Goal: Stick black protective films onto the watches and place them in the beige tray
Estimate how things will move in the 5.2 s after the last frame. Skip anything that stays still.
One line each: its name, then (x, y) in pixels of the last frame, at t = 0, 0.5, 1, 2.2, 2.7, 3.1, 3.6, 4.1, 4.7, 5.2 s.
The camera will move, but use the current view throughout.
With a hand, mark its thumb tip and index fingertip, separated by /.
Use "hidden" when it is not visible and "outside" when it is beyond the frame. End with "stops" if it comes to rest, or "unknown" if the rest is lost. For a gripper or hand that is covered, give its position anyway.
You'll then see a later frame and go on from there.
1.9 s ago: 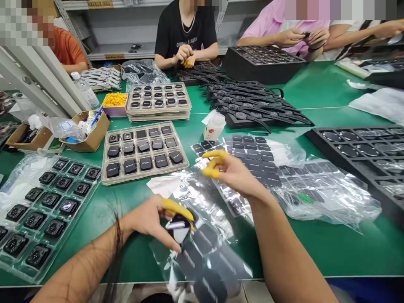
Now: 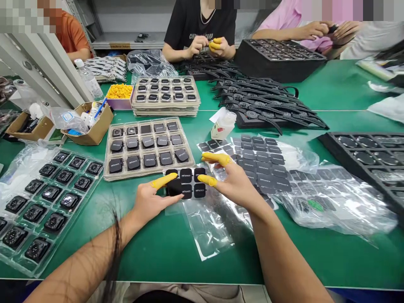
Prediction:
black square smartwatch body: (174, 186) (172, 185) (173, 184) (169, 188) (169, 189) (169, 188) (169, 190) (166, 190) (164, 187) (172, 189)
clear sheet of black films: (189, 185) (193, 182) (183, 198) stops
white wiping cloth: (188, 181) (204, 170) (218, 161) stops
black protective film: (199, 174) (200, 172) (223, 173) (175, 187) (175, 187) (176, 186) (176, 186) (143, 132) (145, 129) (148, 125)
left hand: (181, 195)/(174, 177) (182, 198)/(176, 177) (181, 194)/(175, 176) (182, 197)/(177, 178) (182, 197)/(177, 177) (183, 198)/(177, 178) (183, 201)/(179, 180) (172, 188)/(179, 180) (172, 186)/(177, 179) (180, 194)/(177, 178)
right hand: (199, 173)/(201, 155) (201, 169)/(199, 163) (220, 166)/(217, 163) (177, 184)/(182, 181) (176, 185)/(182, 181) (180, 181)/(185, 175) (170, 187)/(174, 174) (143, 128)/(146, 127) (127, 133)/(135, 133) (174, 182)/(172, 180)

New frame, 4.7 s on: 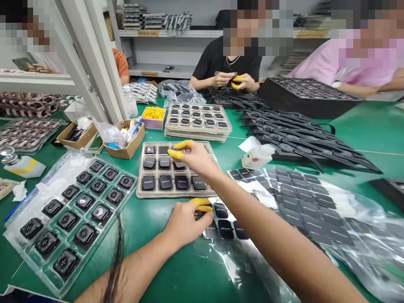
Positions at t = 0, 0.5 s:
black square smartwatch body: (200, 214) (212, 218)
black protective film: (185, 150) (194, 148)
left hand: (212, 215)/(216, 207) (220, 225)/(214, 205)
right hand: (170, 153)/(174, 152) (216, 212)/(213, 209)

